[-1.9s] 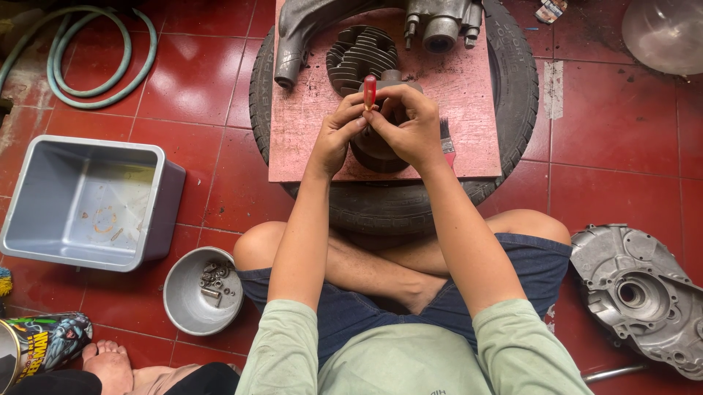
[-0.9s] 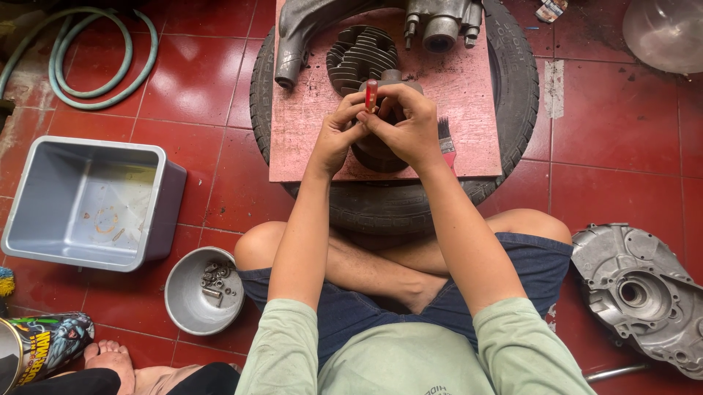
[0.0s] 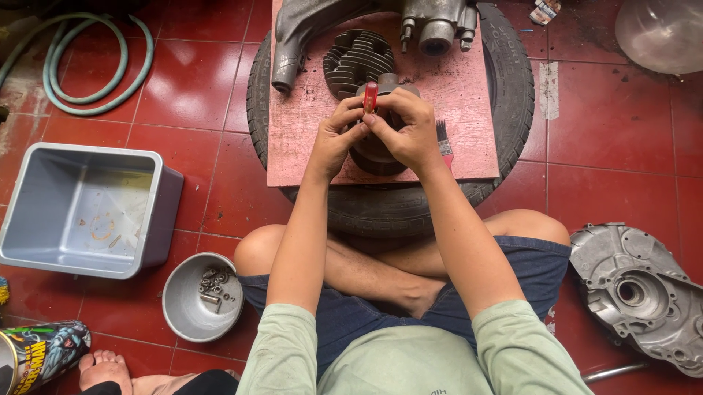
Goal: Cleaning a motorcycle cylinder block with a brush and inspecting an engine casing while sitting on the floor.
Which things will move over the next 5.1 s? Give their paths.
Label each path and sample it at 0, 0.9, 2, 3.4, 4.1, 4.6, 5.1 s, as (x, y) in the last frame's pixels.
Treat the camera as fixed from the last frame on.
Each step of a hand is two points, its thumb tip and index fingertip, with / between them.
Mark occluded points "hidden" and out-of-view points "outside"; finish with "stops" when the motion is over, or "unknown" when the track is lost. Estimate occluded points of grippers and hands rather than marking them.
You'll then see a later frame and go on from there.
dark metal cylinder block: (380, 131) (383, 126) (386, 131) (373, 150) stops
small red-handled screwdriver: (370, 108) (483, 68) (451, 149) stops
red-handled paintbrush: (448, 160) (448, 160) (438, 169) (448, 197) (440, 207) (456, 205) (463, 202)
left hand: (371, 128)/(373, 114) (384, 127)/(380, 100) (408, 136)/(384, 85) (371, 172)/(378, 154) (371, 175)/(380, 158) (371, 175)/(380, 158) (368, 168)/(376, 150)
right hand: (364, 115)/(365, 107) (507, 76)/(504, 64) (432, 179)/(447, 163) (438, 184)/(442, 188) (428, 193)/(427, 197) (451, 191)/(447, 201) (455, 182)/(448, 193)

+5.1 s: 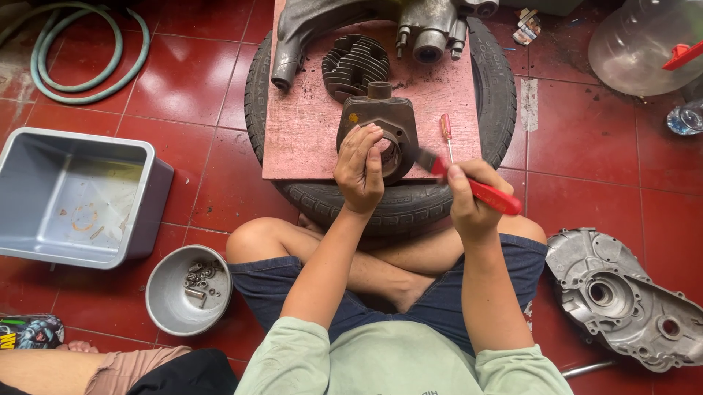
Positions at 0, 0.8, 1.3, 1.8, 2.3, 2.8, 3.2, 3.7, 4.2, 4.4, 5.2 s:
dark metal cylinder block: (380, 133) (387, 127) (395, 130) (389, 129) (390, 128) (389, 127) (390, 127) (392, 128) (400, 126) (401, 129) (393, 118)
red-handled paintbrush: (464, 181) (451, 161) (421, 95) (412, 86) (402, 88) (395, 94) (397, 94) (394, 98) (406, 93) (405, 95) (444, 179)
left hand: (374, 147)/(382, 131) (377, 119)/(391, 108) (370, 106)/(388, 82) (355, 87)/(394, 83) (354, 86)/(397, 85) (356, 82)/(398, 84) (359, 81)/(399, 85) (364, 79)/(401, 84) (373, 82)/(387, 87) (373, 85)/(391, 87) (372, 145)/(361, 114)
right hand: (455, 165)/(447, 176) (443, 149)/(437, 156) (400, 90)/(415, 100) (395, 87)/(403, 86) (389, 91)/(410, 89) (383, 93)/(400, 97) (388, 87)/(393, 92) (378, 103)/(390, 108) (393, 93)/(407, 99) (398, 89)/(405, 92) (441, 190)/(438, 189)

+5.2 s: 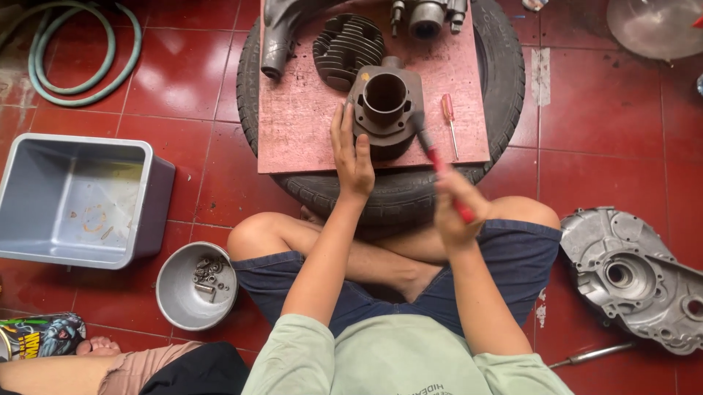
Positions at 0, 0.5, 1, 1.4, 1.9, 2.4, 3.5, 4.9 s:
red-handled paintbrush: (440, 168) (437, 187) (406, 207) (414, 194) (415, 196) (434, 167) (412, 197) (443, 165)
left hand: (365, 136)/(352, 104) (369, 140)/(348, 106) (380, 142)/(346, 109) (382, 143)/(347, 109) (386, 145)/(348, 109) (395, 147)/(344, 109) (399, 147)/(346, 107) (411, 98)/(372, 72)
right hand: (438, 180)/(435, 179) (431, 195)/(428, 190) (405, 221)/(405, 214) (410, 207)/(410, 198) (409, 208)/(408, 202) (432, 184)/(430, 176) (406, 209)/(406, 203) (433, 178)/(440, 173)

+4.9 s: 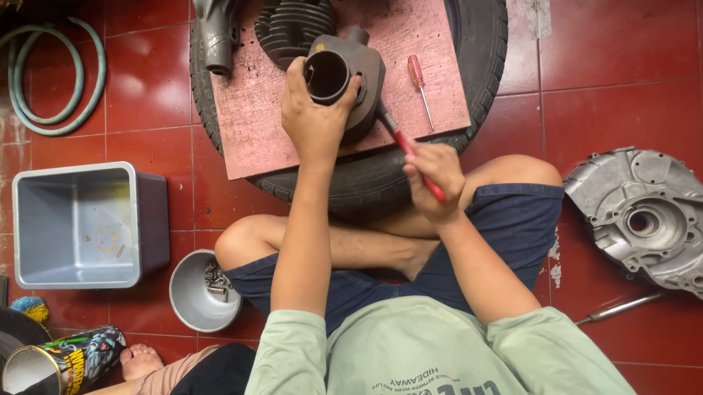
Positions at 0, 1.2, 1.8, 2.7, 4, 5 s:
dark metal cylinder block: (343, 84) (344, 104) (347, 100) (347, 98) (348, 97) (355, 94)
red-handled paintbrush: (409, 150) (412, 177) (408, 173) (393, 181) (405, 174) (413, 177)
left hand: (360, 80)/(310, 61) (357, 99)/(321, 65) (355, 92)/(307, 62) (359, 94)/(321, 54) (368, 91)/(307, 63) (374, 83)/(325, 47)
right hand: (400, 166)/(406, 159) (407, 191)/(414, 187) (400, 186)/(405, 182) (386, 199)/(392, 190) (405, 192)/(413, 185) (413, 191)/(414, 187)

